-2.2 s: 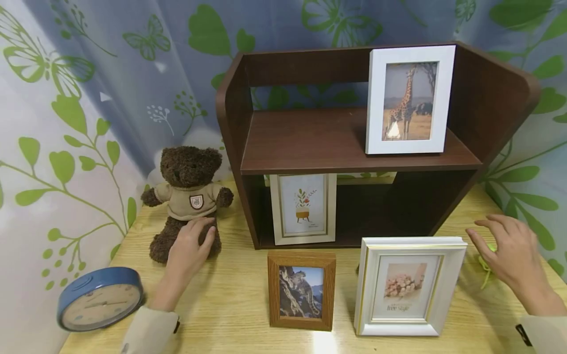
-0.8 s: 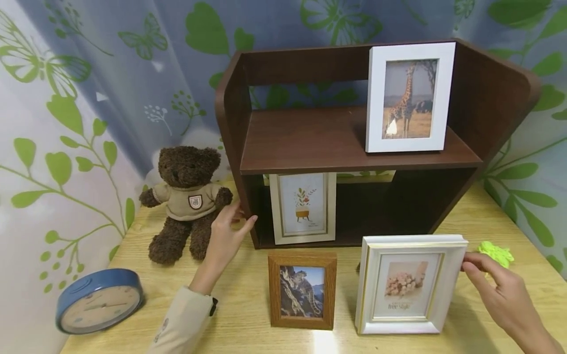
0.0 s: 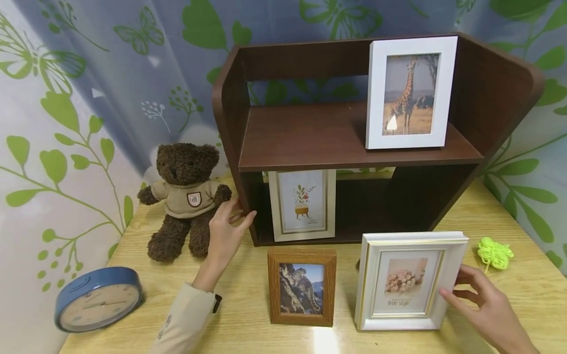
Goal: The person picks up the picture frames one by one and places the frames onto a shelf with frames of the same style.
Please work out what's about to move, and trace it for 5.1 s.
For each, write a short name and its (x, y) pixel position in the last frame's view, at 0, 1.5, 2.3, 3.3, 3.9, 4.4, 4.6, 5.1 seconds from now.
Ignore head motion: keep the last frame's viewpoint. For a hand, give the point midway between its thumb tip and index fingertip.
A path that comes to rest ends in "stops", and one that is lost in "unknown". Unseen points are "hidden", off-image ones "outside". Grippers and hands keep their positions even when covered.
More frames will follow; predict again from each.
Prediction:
cream gold-trimmed frame with pink flower photo: (407, 281) (407, 282) (406, 256) (390, 215) (381, 205) (377, 200) stops
right hand: (435, 272) (435, 275) (434, 254) (418, 213) (408, 201) (403, 194) stops

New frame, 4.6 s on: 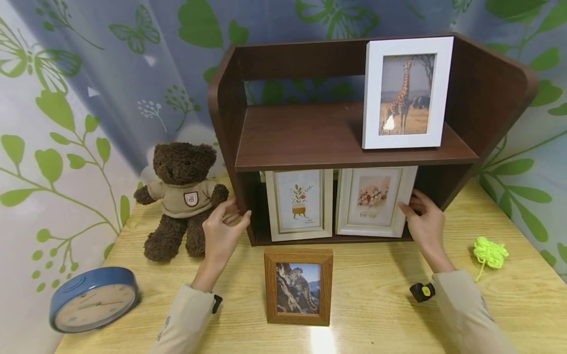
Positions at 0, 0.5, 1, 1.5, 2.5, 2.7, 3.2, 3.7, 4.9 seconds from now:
left hand: (247, 203) (248, 204) (248, 204) (248, 204) (247, 203) (247, 203) (243, 216) (255, 247) (274, 274)
right hand: (399, 193) (400, 193) (400, 194) (400, 196) (408, 203) (410, 206) (424, 213) (435, 210) (431, 207)

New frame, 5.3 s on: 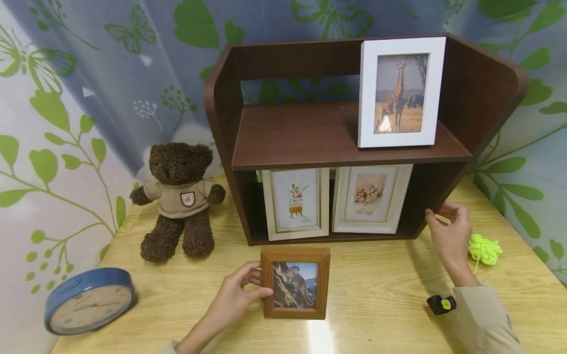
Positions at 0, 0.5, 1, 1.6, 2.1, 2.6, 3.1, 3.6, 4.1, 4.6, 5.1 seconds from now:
brown wooden frame with leopard photo: (295, 283) (290, 260) (288, 215) (292, 160) (297, 111) (308, 105) (312, 102) (308, 100) stops
left hand: (271, 272) (261, 249) (252, 210) (250, 162) (254, 115) (271, 105) (277, 102) (275, 97) (273, 96) (272, 98) (271, 105)

